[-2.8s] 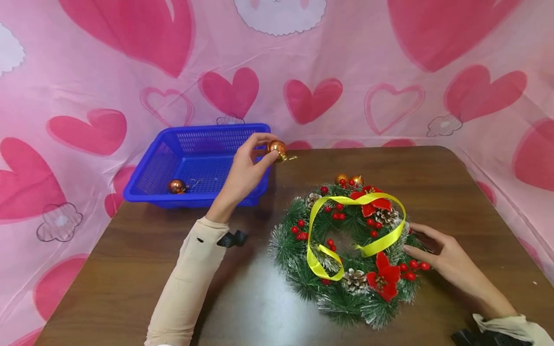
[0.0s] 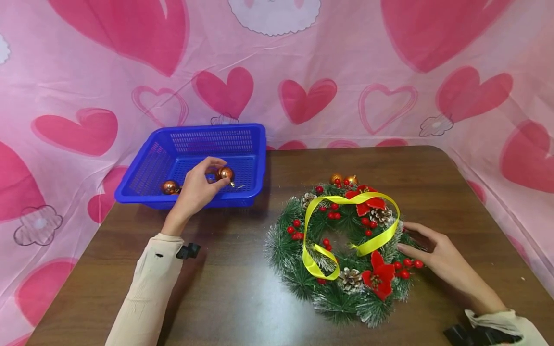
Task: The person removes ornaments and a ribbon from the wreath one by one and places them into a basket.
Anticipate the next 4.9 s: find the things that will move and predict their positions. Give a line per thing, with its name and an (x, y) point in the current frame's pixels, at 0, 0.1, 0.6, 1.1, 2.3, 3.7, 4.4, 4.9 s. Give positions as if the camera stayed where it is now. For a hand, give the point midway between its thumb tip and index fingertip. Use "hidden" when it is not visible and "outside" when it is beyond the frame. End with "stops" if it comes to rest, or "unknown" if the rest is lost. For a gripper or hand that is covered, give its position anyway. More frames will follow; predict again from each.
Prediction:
shiny copper ball ornament: (225, 175) (230, 183) hidden hidden (200, 187) stops
left hand: (226, 173) (226, 174) (226, 173) (229, 170) (273, 161) (332, 156) (340, 168) (341, 175)

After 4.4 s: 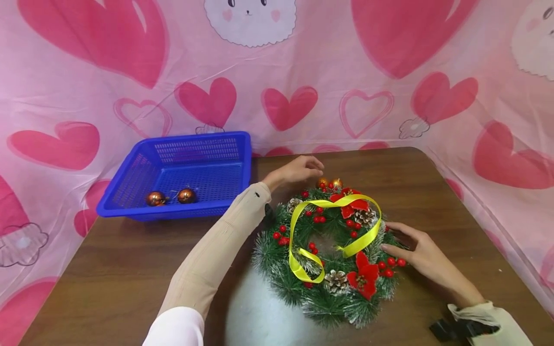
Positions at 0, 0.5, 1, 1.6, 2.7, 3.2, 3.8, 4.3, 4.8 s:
textured gold ball ornament: (323, 184) (323, 184) (321, 183) (315, 173) (312, 174) (307, 173) (299, 171) (283, 173) (271, 176)
left hand: (324, 171) (326, 178) (322, 182) (320, 173) (315, 174) (312, 173) (302, 172) (286, 173) (273, 176)

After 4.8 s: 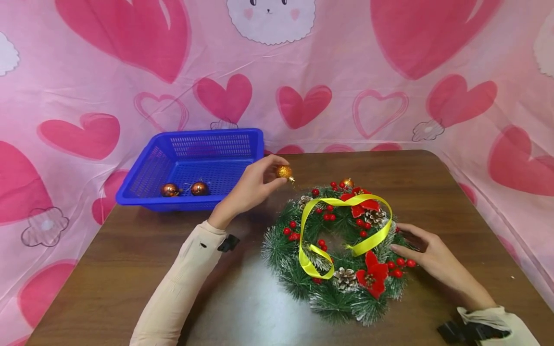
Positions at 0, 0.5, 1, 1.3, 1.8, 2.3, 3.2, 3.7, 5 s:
textured gold ball ornament: (284, 172) (262, 172) (246, 169) (240, 167) (232, 171) (231, 174) hidden hidden hidden
left hand: (287, 172) (266, 172) (248, 168) (242, 167) (233, 170) (233, 173) (241, 170) (281, 162) (331, 171)

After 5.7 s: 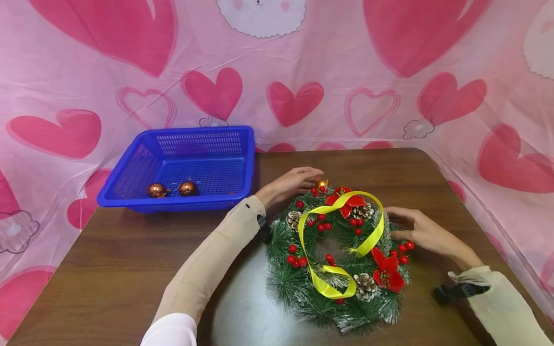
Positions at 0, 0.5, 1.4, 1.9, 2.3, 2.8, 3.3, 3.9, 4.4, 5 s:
matte gold ball ornament: (322, 185) (324, 186) (320, 178) (317, 176) (315, 178) (313, 178) (308, 176) (295, 171) (277, 167) (255, 165)
left hand: (320, 173) (325, 181) (319, 175) (316, 173) (314, 173) (314, 172) (310, 168) (297, 160) (280, 156) (255, 157)

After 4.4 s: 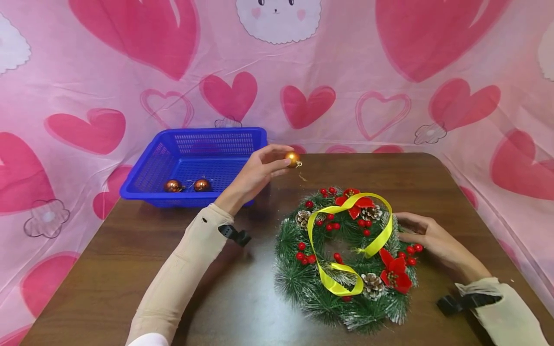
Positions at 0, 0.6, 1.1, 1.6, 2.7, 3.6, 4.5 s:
matte gold ball ornament: (292, 160) (271, 159) (249, 164) (228, 168) (220, 180) hidden (201, 175)
left hand: (292, 155) (268, 156) (247, 160) (226, 165) (221, 179) (224, 188) (299, 253)
right hand: (395, 227) (396, 227) (395, 227) (395, 227) (395, 227) (394, 225) (392, 215)

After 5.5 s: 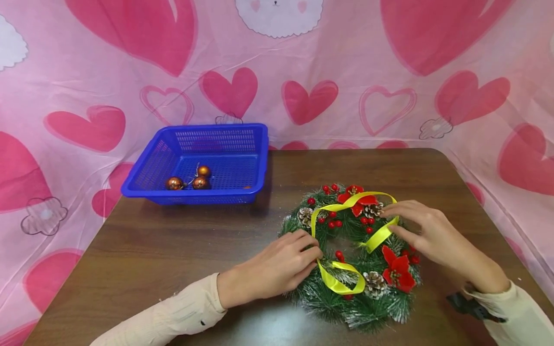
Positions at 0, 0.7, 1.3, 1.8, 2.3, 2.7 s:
yellow ribbon: (345, 205) (347, 218) (327, 189) (290, 160) (248, 149) (226, 143)
left hand: (319, 264) (311, 256) (272, 216) (222, 171) (183, 152) (166, 146)
right hand: (388, 226) (389, 218) (384, 209) (358, 193) (309, 178) (276, 162)

